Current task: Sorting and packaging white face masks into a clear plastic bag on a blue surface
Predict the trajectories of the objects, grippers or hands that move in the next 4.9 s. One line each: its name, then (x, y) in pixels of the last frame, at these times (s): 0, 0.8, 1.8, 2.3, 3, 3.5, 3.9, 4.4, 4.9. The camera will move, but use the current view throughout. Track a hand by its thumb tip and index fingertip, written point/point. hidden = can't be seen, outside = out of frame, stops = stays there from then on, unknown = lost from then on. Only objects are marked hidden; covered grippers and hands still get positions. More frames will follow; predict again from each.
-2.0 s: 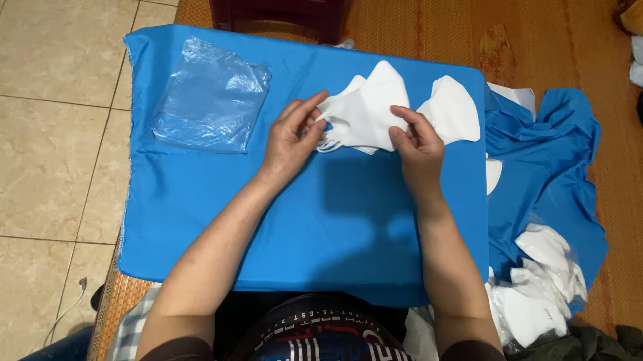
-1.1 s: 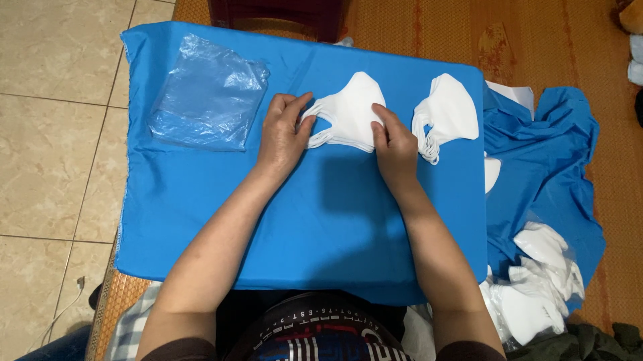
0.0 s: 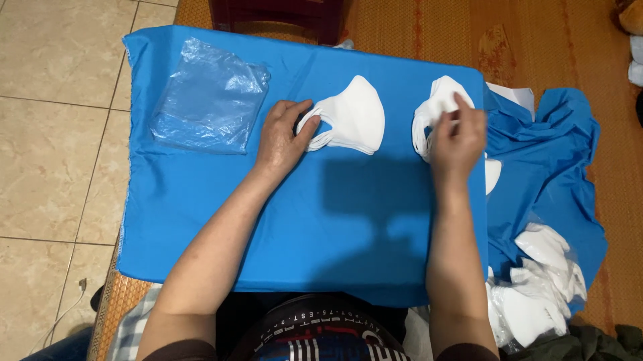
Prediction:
white face mask: (446, 100) (448, 107) (448, 93) (376, 117) (359, 109) (354, 112) (355, 113) (355, 107) (355, 107)
left hand: (318, 117)/(311, 102) (315, 115)/(310, 103) (317, 117)/(308, 99) (337, 142)/(330, 98) (311, 117)/(315, 96) (317, 124)/(311, 101) (308, 126)/(311, 106) (316, 121)/(311, 102) (316, 119)/(310, 102)
right hand: (447, 114)/(454, 96) (457, 127)/(480, 117) (476, 107)/(475, 109) (399, 130)/(402, 122) (385, 125)/(392, 104) (376, 126)/(374, 111) (377, 128)/(372, 115) (463, 118)/(480, 100) (458, 123)/(478, 116)

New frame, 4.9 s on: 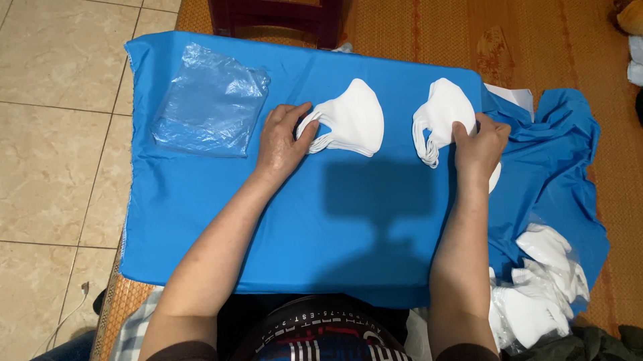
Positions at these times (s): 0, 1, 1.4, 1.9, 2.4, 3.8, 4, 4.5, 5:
white face mask: (447, 109) (434, 98) (366, 120) (358, 108) (354, 113) stops
left hand: (316, 122)/(310, 105) (329, 127)/(314, 91) (335, 140)/(331, 100) (308, 119)/(306, 93) (312, 123)/(311, 100) stops
right hand: (457, 125)/(477, 117) (450, 118)/(453, 116) (391, 136)/(391, 127) (385, 128)/(396, 103) (382, 128)/(383, 112) (461, 126)/(479, 119) (460, 127)/(480, 118) (469, 127)/(477, 110) (467, 129)/(477, 113)

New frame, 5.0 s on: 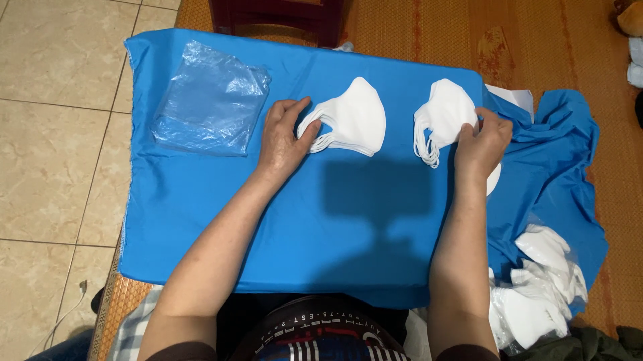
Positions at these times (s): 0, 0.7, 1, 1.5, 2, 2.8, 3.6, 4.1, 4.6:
white face mask: (448, 109) (435, 92) (375, 109) (362, 105) (357, 111) stops
white face mask: hidden hidden (453, 109) (453, 109) (453, 109) (453, 109) (453, 109) (449, 108) (434, 95)
left hand: (317, 121)/(308, 99) (326, 123)/(309, 87) (348, 148)/(320, 85) (313, 117)/(307, 83) (321, 129)/(318, 106) (311, 126)/(310, 104) (316, 116)/(310, 103) (316, 117)/(310, 104) (326, 121)/(312, 87)
right hand: (468, 129)/(478, 113) (459, 111)/(469, 111) (405, 127)/(420, 106) (390, 125)/(401, 102) (382, 127)/(378, 112) (394, 124)/(394, 110) (453, 129)/(488, 110) (461, 128)/(477, 115) (450, 114)/(456, 108)

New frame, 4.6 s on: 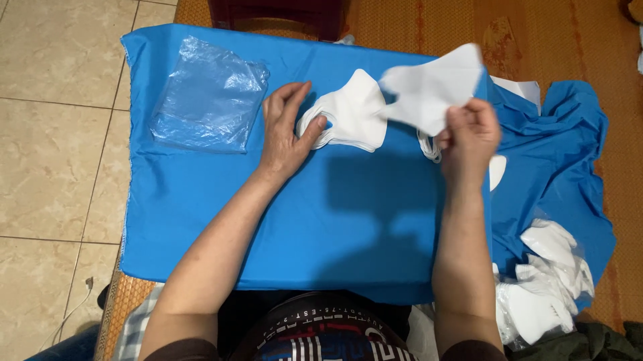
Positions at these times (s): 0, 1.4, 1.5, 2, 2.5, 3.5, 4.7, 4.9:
white face mask: (435, 89) (360, 106) (361, 107) (360, 101) (360, 101) (360, 101) hidden hidden
white face mask: hidden (454, 104) (454, 104) (454, 104) (456, 98) (389, 112) (356, 107) (358, 109)
left hand: (325, 117)/(310, 82) (311, 126)/(314, 104) (314, 123)/(313, 102) (316, 118)/(310, 98) (315, 116)/(310, 99) (355, 160)/(337, 96) (308, 123)/(313, 101) (313, 122)/(311, 97)
right hand: (453, 108)/(459, 102) (385, 120)/(378, 108) (385, 120)/(383, 108) (459, 117)/(492, 94) (450, 123)/(487, 98) (419, 120)/(422, 111) (383, 118)/(375, 110) (394, 114)/(392, 104)

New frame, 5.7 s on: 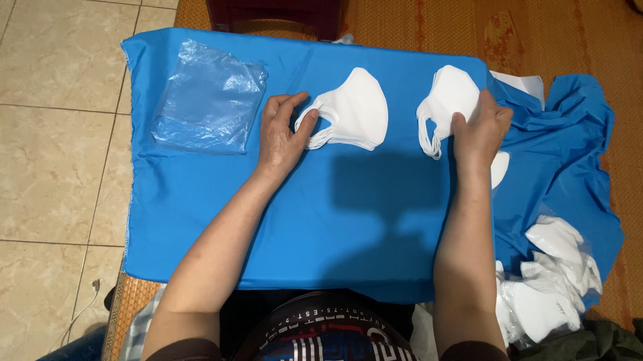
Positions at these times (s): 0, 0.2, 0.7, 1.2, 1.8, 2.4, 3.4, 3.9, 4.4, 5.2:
white face mask: (452, 98) (449, 100) (449, 98) (365, 98) (356, 105) (356, 108) (356, 108) (356, 108) (356, 108) hidden
white face mask: hidden hidden (452, 106) (452, 106) (452, 106) (452, 106) (449, 101) (440, 102) (371, 103) (356, 103)
left hand: (316, 110)/(306, 94) (315, 110)/(305, 93) (326, 120)/(307, 82) (315, 113)/(305, 78) (320, 120)/(315, 94) (315, 119)/(311, 95) (315, 112)/(305, 89) (324, 118)/(308, 85) (330, 126)/(326, 92) (314, 120)/(311, 91)
right hand: (457, 117)/(485, 94) (458, 116)/(478, 96) (473, 103)/(483, 101) (389, 117)/(401, 90) (384, 114)/(379, 99) (397, 111)/(400, 95) (453, 117)/(478, 93) (471, 104)/(475, 99) (402, 115)/(409, 98) (385, 111)/(377, 101)

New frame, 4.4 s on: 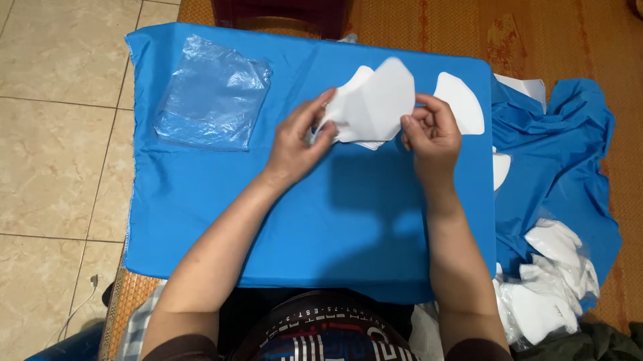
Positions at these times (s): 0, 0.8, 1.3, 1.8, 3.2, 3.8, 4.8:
white face mask: (376, 103) (360, 103) (360, 106) (360, 106) hidden hidden hidden
white face mask: (459, 101) (459, 101) (459, 101) (458, 103) (380, 96) (371, 104) (368, 104)
left hand: (333, 125)/(331, 91) (317, 119)/(315, 90) (321, 119)/(311, 88) (320, 116)/(308, 88) (311, 111)/(302, 76) (309, 104)/(308, 77) (310, 118)/(313, 92)
right hand: (406, 115)/(413, 99) (388, 112)/(381, 102) (440, 105)/(446, 90) (459, 122)/(493, 94) (400, 112)/(418, 84) (393, 115)/(388, 103) (372, 138)/(389, 105)

